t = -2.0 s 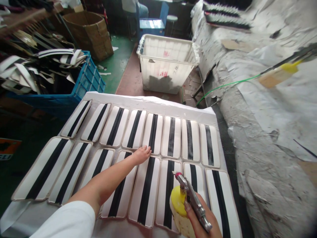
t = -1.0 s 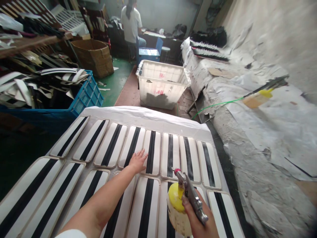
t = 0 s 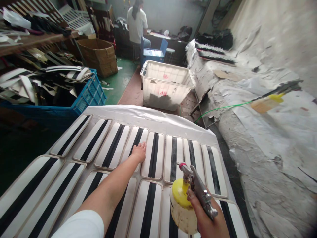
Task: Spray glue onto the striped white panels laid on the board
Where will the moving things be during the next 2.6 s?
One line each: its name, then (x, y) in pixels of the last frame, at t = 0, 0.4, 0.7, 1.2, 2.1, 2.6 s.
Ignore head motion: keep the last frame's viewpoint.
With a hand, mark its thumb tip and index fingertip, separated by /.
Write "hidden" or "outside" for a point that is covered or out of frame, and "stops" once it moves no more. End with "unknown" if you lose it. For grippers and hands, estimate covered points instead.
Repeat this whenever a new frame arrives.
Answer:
metal glue spray gun with yellow-lidded cup: (190, 192) (184, 190) (177, 190) (176, 187) (176, 188) (171, 195)
left hand: (144, 155)/(147, 146) (144, 149)/(143, 141) (144, 148)/(141, 140) (144, 148)/(146, 141) (142, 151)/(143, 141) (141, 151)/(142, 141)
right hand: (189, 190)/(187, 183) (182, 188)/(180, 182) (174, 188)/(173, 178) (173, 185)/(172, 177) (173, 185)/(171, 178) (167, 194)/(166, 183)

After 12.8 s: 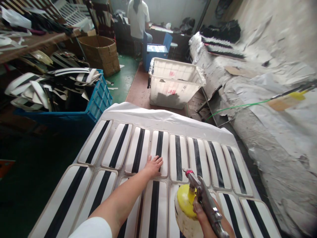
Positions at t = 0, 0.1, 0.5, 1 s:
metal glue spray gun with yellow-lidded cup: hidden (195, 201) (188, 200) (192, 201)

